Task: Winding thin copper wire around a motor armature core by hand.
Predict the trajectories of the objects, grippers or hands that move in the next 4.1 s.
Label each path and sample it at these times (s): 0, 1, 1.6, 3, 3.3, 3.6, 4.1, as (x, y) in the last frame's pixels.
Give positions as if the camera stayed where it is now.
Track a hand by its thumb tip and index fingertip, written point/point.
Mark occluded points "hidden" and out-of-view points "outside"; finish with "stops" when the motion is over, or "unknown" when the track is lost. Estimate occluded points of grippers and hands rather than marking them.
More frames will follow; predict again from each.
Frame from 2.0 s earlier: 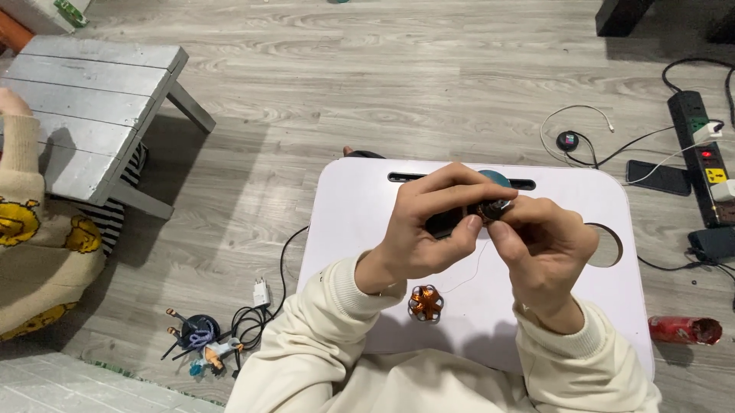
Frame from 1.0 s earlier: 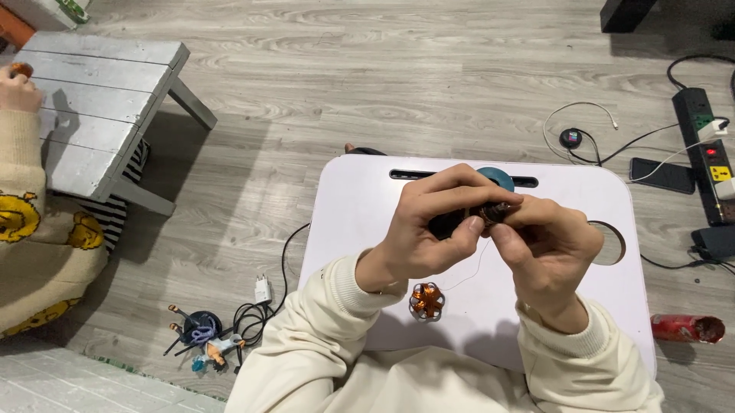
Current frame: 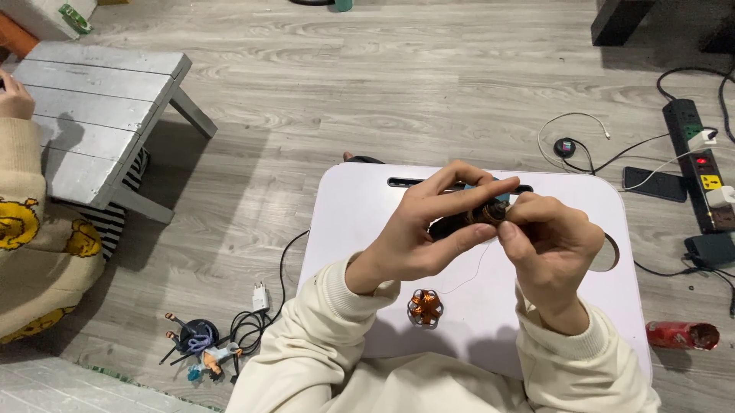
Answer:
left hand: (490, 236)/(512, 186) (486, 216)/(506, 187) (474, 228)/(501, 201) (478, 217)/(508, 177) (476, 213)/(505, 173) (473, 216)/(501, 192) (472, 216)/(503, 199)
right hand: (503, 231)/(508, 230) (507, 219)/(514, 216) (496, 230)/(500, 215) (496, 215)/(494, 223) (495, 214)/(493, 223) (488, 216)/(489, 224) (488, 219)/(487, 225)

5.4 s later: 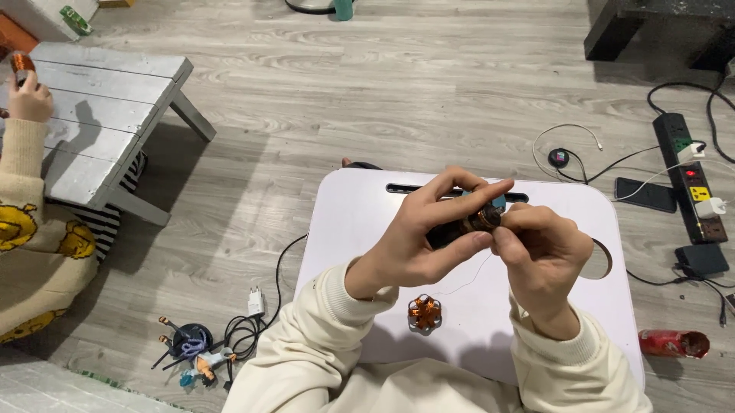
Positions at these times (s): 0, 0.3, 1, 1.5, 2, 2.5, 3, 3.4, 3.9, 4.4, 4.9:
thin copper wire: (474, 276) (476, 277) (474, 276) (475, 274) (480, 275) (481, 269) (479, 272) (479, 268) stops
small star-shaped copper coil: (424, 313) (424, 313) (424, 313) (424, 313) (433, 309) (439, 304) (437, 303) (438, 300) (441, 298) (442, 293) (444, 290)
left hand: (488, 235)/(504, 181) (481, 226)/(505, 181) (474, 230)/(505, 207) (479, 234)/(510, 206) (488, 221)/(513, 188) (480, 227)/(510, 193) (488, 231)/(512, 190) (489, 232)/(503, 186) (478, 221)/(501, 189) (478, 224)/(503, 191) (483, 229)/(507, 202)

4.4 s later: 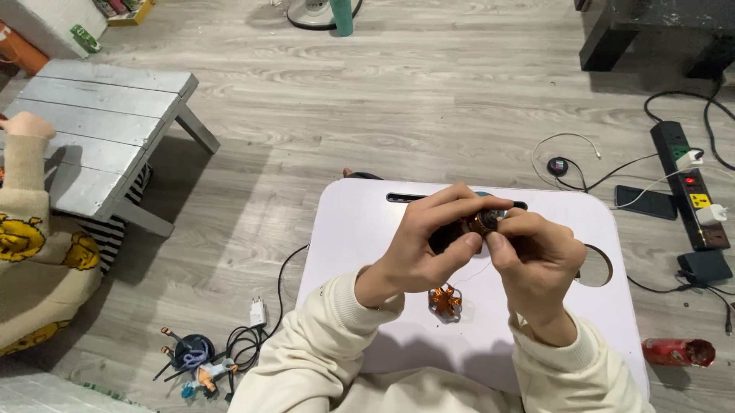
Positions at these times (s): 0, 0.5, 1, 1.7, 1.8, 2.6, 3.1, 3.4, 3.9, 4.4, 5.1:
left hand: (478, 232)/(502, 201) (483, 238)/(506, 212) (487, 248)/(493, 213) (484, 234)/(478, 192) (484, 233)/(478, 192) (487, 236)/(475, 191) (486, 235)/(474, 192) (481, 234)/(469, 191) (490, 240)/(476, 193) (481, 239)/(480, 197) (482, 235)/(479, 194)
right hand: (492, 233)/(492, 243) (490, 237)/(494, 247) (494, 241)/(495, 238) (487, 235)/(482, 230) (489, 240)/(481, 232) (488, 239)/(483, 232) (489, 242)/(482, 236) (487, 240)/(481, 232) (490, 242)/(482, 240) (479, 244)/(486, 240) (477, 240)/(485, 237)

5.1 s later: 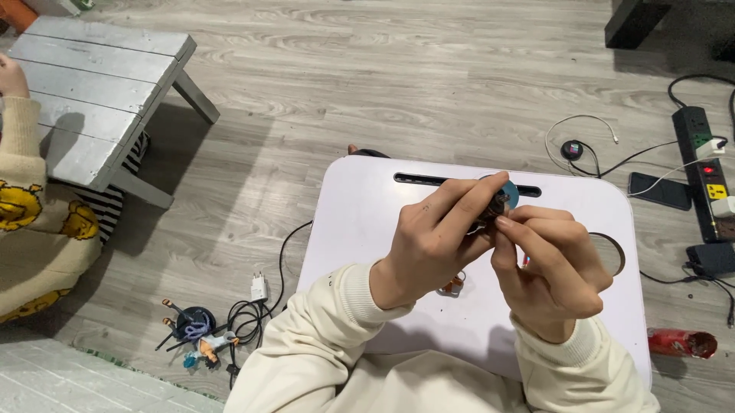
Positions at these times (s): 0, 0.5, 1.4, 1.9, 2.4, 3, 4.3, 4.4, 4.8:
dark motor armature core: (489, 212) (477, 215) (477, 211) (476, 211) (475, 213) (469, 224) (472, 204) (471, 206) (462, 217)
thin copper wire: hidden hidden hidden (485, 256) (501, 255) (504, 260) (483, 254) stops
left hand: (499, 222)/(502, 179) (503, 223)/(509, 184) (503, 229)/(523, 190) (504, 228)/(522, 192) (500, 233)/(519, 197) (490, 248)/(511, 212) (483, 212)/(509, 178) (476, 211)/(508, 177) (470, 240)/(509, 201)
right hand: (493, 227)/(503, 226) (523, 223)/(525, 218) (561, 242)/(572, 229) (522, 412)/(602, 407) (370, 253)/(395, 260) (319, 255)/(319, 263) (495, 221)/(506, 220) (493, 224)/(505, 219) (492, 230)/(506, 225)

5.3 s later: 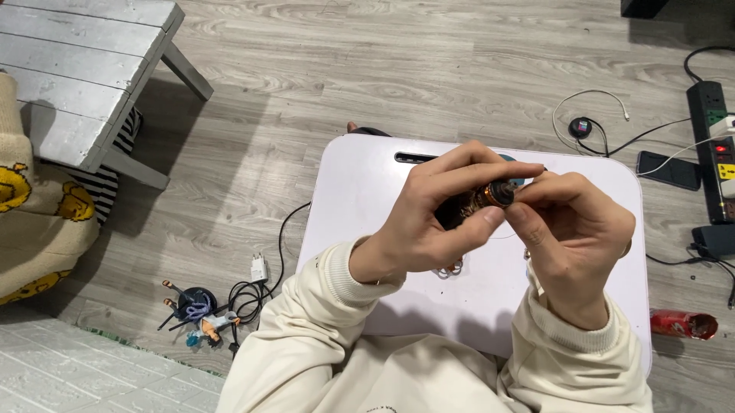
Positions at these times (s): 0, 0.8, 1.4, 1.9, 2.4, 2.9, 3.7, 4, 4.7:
dark motor armature core: (478, 201) (491, 192) (495, 198) (499, 196) (505, 204) (483, 200) (483, 207) (482, 209) (500, 199)
left hand: (494, 224)/(530, 172) (522, 206)/(512, 153) (515, 202)/(505, 157) (500, 202)/(506, 155) (513, 199)/(515, 163) (509, 201)/(508, 158) (488, 224)/(535, 182) (486, 217)/(530, 190) (503, 210)/(531, 166)
right hand: (507, 209)/(523, 203) (515, 206)/(517, 207) (512, 214)/(513, 217) (505, 211)/(515, 208) (499, 210)/(520, 217) (532, 204)/(547, 180) (521, 219)/(532, 220) (521, 218)/(536, 223) (533, 208)/(546, 210)

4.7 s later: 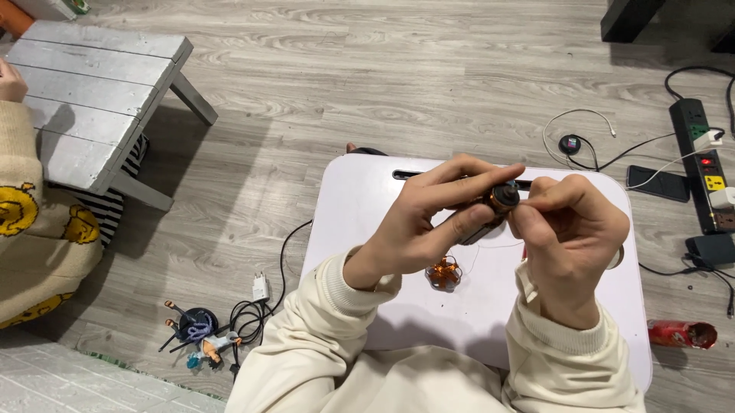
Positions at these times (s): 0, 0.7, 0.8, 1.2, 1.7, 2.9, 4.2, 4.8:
dark motor armature core: (488, 206) (481, 202) (481, 197) (483, 192) (471, 191) (469, 207) stops
thin copper wire: (496, 247) (488, 246) (489, 244) (485, 247) (476, 245) (469, 252) hidden hidden
left hand: (491, 217)/(514, 175) (497, 226)/(519, 163) (497, 220)/(515, 163) (496, 209)/(510, 163) (479, 199)/(498, 169) (473, 194)/(503, 173) (483, 217)/(513, 187) (488, 225)/(511, 178)
right hand: (521, 215)/(533, 216) (511, 211)/(528, 217) (510, 208)/(526, 216) (511, 202)/(526, 207) (490, 197)/(498, 206) (493, 209)/(500, 206) (502, 221)/(509, 214) (501, 218)/(509, 212)

